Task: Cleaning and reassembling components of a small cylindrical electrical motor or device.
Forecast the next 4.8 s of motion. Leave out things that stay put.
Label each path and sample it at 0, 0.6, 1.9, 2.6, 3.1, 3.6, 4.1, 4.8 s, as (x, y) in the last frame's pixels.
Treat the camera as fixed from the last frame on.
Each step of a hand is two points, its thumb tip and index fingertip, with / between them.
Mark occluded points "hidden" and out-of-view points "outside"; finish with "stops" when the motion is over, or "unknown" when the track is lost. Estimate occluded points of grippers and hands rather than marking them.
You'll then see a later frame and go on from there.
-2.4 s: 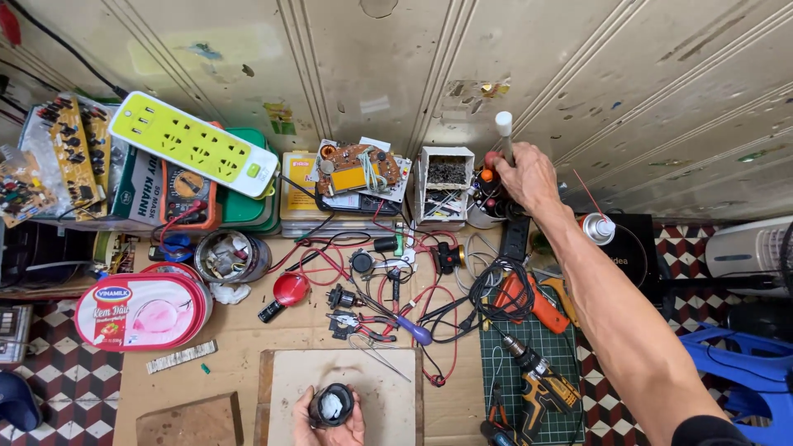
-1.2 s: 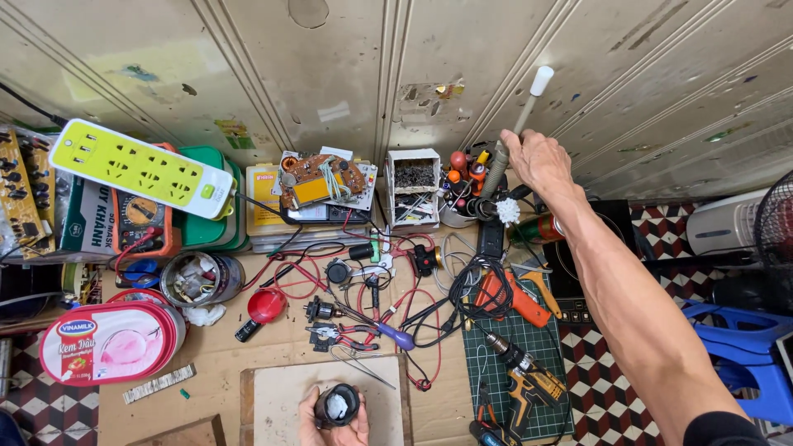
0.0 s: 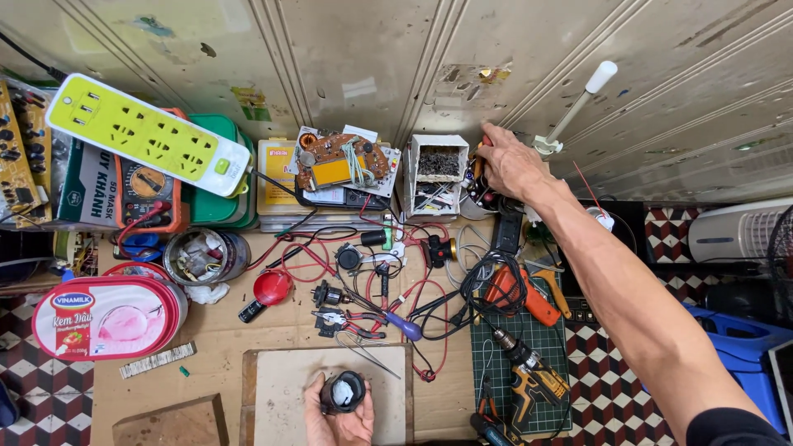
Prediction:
black cylindrical housing: (343, 391) (339, 391) (350, 396) outside outside outside (245, 439) (241, 428)
metal forceps: hidden hidden hidden (385, 397) (317, 437) outside outside outside
crumpled white tissue: (342, 391) (338, 390) (352, 396) hidden hidden hidden (244, 439) outside
left hand: (318, 376)/(344, 376) (314, 374)/(344, 371) (327, 371)/(345, 370) (345, 416)/(358, 375) (297, 442)/(307, 429) outside (224, 402)/(247, 408) (211, 401)/(243, 398)
right hand: (488, 167)/(480, 158) (475, 149)/(477, 144) (529, 157)/(532, 163) (448, 406)/(436, 405) outside outside outside outside

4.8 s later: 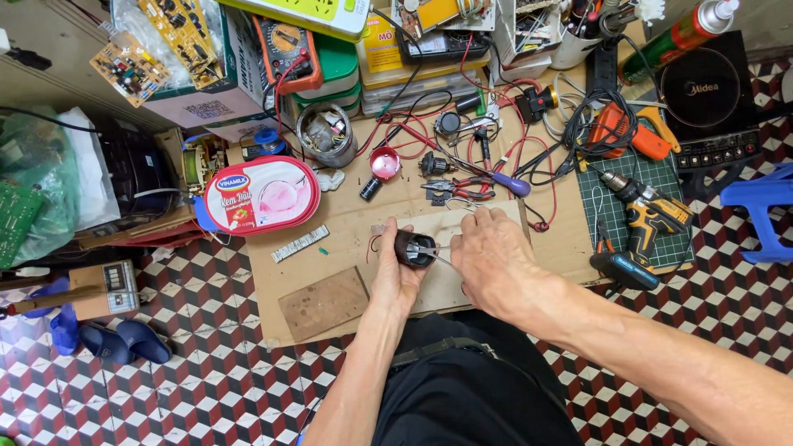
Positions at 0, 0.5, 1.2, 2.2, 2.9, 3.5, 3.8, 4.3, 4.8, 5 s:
black cylindrical housing: (415, 249) (413, 250) (419, 246) (429, 233) (420, 230) (417, 232) (412, 231) (413, 230) (426, 233) (432, 235)
metal forceps: (440, 259) (440, 260) hidden (454, 274) (454, 264) (437, 282) (438, 274) (449, 261) (450, 277) (452, 278)
left hand: (388, 221)/(407, 229) (388, 219)/(407, 228) (397, 217)/(408, 223) (402, 210)/(414, 212) (385, 194)/(406, 199) (372, 199)/(406, 199) (357, 199)/(400, 197) (370, 194)/(405, 200) (388, 192)/(423, 202) (401, 191)/(435, 204)
right hand: (470, 281)/(469, 243) (482, 285)/(480, 272) (474, 286)/(470, 266) (460, 303)/(463, 278) (463, 294)/(475, 267) (438, 312)/(453, 318) (452, 289)/(434, 304) (459, 291)/(467, 260) (453, 299)/(457, 316) (457, 312)/(464, 302)

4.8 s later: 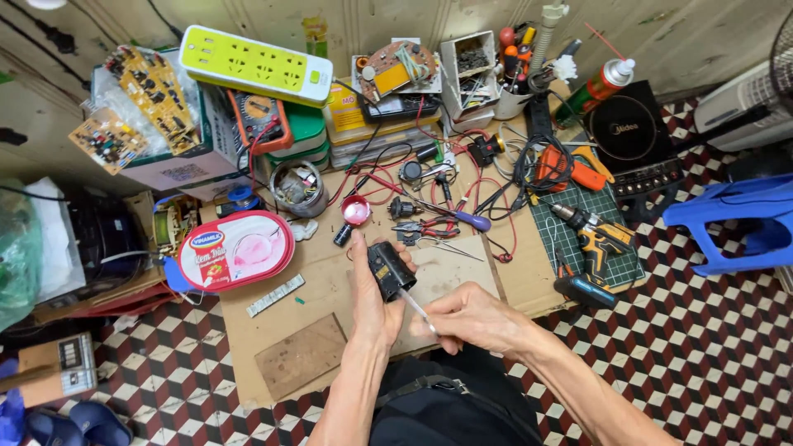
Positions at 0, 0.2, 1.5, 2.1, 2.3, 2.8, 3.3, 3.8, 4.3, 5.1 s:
black cylindrical housing: (390, 270) (396, 271) (391, 279) (384, 281) (386, 283) (382, 288) (392, 289) (404, 292) (398, 297) (391, 297)
metal forceps: (415, 307) (418, 308) (414, 320) (472, 315) (482, 309) (452, 309) (418, 322) (415, 326) (423, 326) (409, 329)
crumpled white tissue: hidden hidden hidden (431, 279) (442, 271) (416, 266) (394, 298) (396, 301) (399, 303) (386, 304)
left hand: (352, 236)/(385, 242) (364, 235)/(396, 243) (364, 245)/(382, 260) (363, 262)/(382, 267) (367, 266)/(388, 272) (364, 276)/(388, 275) (366, 267)/(388, 272) (375, 269)/(396, 275) (371, 272)/(388, 280) (366, 274)/(380, 281)
right hand: (419, 327)/(426, 344) (424, 338)/(432, 330) (421, 353)/(432, 366) (494, 336)/(478, 355) (510, 330)/(488, 351) (468, 340)/(459, 353) (424, 344)/(453, 360) (416, 349)/(443, 371) (427, 343)/(437, 364) (414, 359)/(440, 358)

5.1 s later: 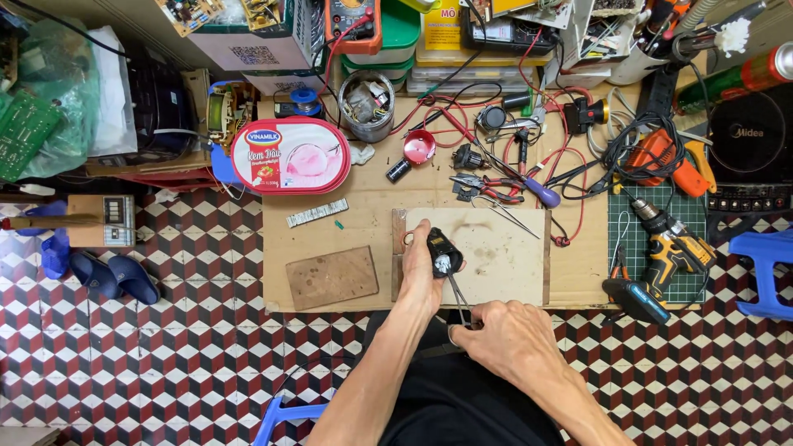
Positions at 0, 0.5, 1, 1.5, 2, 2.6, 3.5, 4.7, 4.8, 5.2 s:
black cylindrical housing: (442, 253) (447, 255) (449, 253) (454, 243) (432, 250) (430, 255) (446, 238) (441, 246) (445, 245) (445, 235)
metal forceps: (460, 297) (454, 294) (463, 295) (468, 279) (445, 286) (444, 298) (460, 283) (461, 285) (467, 288) (479, 283)
left hand: (424, 221)/(435, 231) (431, 224)/(436, 233) (436, 223)/(426, 233) (438, 228)/(450, 233) (433, 226)/(436, 227) (431, 224)/(430, 230) (450, 213)/(448, 216) (442, 212)/(448, 221) (444, 213)/(452, 219) (441, 196)/(444, 210)
right hand: (457, 331)/(482, 337) (453, 322)/(482, 323) (459, 325)/(484, 329) (463, 294)/(475, 308) (448, 312)/(459, 304) (448, 321)/(466, 321) (465, 308)/(471, 321) (458, 305)/(471, 330) (464, 300)/(474, 325) (479, 318)/(497, 300)

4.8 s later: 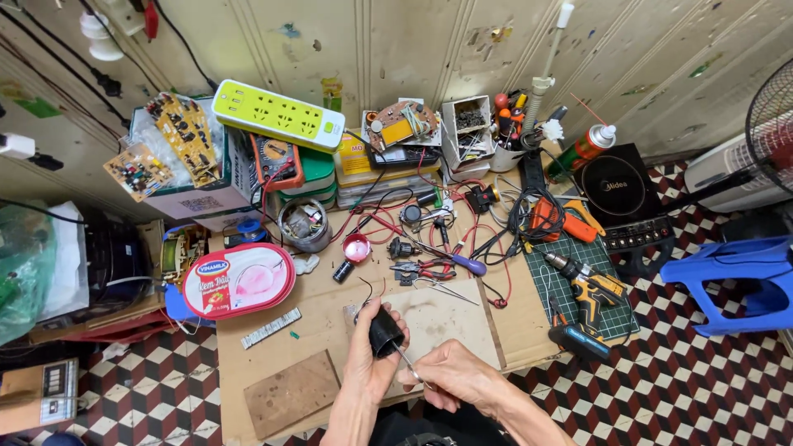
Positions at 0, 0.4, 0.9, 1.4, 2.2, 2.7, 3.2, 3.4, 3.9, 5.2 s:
black cylindrical housing: (383, 330) (385, 322) (377, 316) (397, 345) (397, 357) (382, 347) (396, 361) (389, 359) (414, 354) (436, 341)
metal forceps: (406, 362) (420, 357) (440, 361) (459, 350) (433, 350) (443, 345) (436, 288) (436, 289) (445, 276) (441, 296)
crumpled white tissue: hidden (393, 336) (418, 321) (444, 306) (418, 311) (400, 301) (415, 317) (416, 315) (425, 305) (452, 285)
left hand: (374, 302)/(384, 306) (372, 290)/(380, 302) (352, 293)/(381, 303) (391, 315)/(404, 310) (394, 314)/(409, 313) (379, 308)/(384, 306) (399, 321)/(401, 318) (391, 318)/(395, 315) (414, 312)/(421, 300) (438, 298)/(437, 299)
right hand: (407, 373)/(420, 394) (425, 387)/(440, 368) (464, 375)/(457, 396) (518, 351)/(488, 389) (491, 346)/(467, 387) (479, 361)/(454, 371) (432, 319)/(440, 305) (438, 318)/(446, 301) (451, 295)/(448, 291) (462, 263)/(452, 261)

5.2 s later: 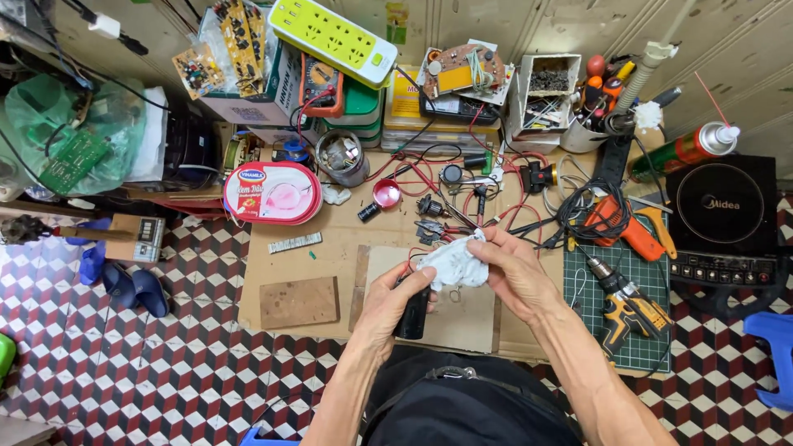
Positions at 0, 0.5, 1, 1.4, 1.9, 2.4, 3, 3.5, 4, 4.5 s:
black cylindrical housing: (413, 310) (418, 310) (421, 305) (413, 309) (418, 312) (410, 298) (391, 286) (382, 294) (364, 281) (356, 280)
crumpled white tissue: (455, 263) (477, 250) (450, 259) (446, 267) (450, 270) (451, 246) (444, 269) (364, 294) hidden hidden
left hand: (429, 271)/(434, 271) (436, 273)/(439, 267) (434, 266)/(436, 260) (424, 269)/(430, 266) (433, 266)/(440, 269) (383, 264)/(411, 255) (353, 274)/(382, 266) (357, 272)/(374, 271) (350, 264)/(347, 266) (336, 263)/(327, 250)
right hand: (476, 244)/(469, 238) (497, 244)/(499, 233) (462, 254)/(460, 232) (459, 269)/(459, 254) (468, 270)/(457, 263) (452, 258)/(453, 240) (446, 274)/(447, 258) (380, 294)/(359, 276) (390, 274)/(402, 274) (386, 283)/(384, 300)

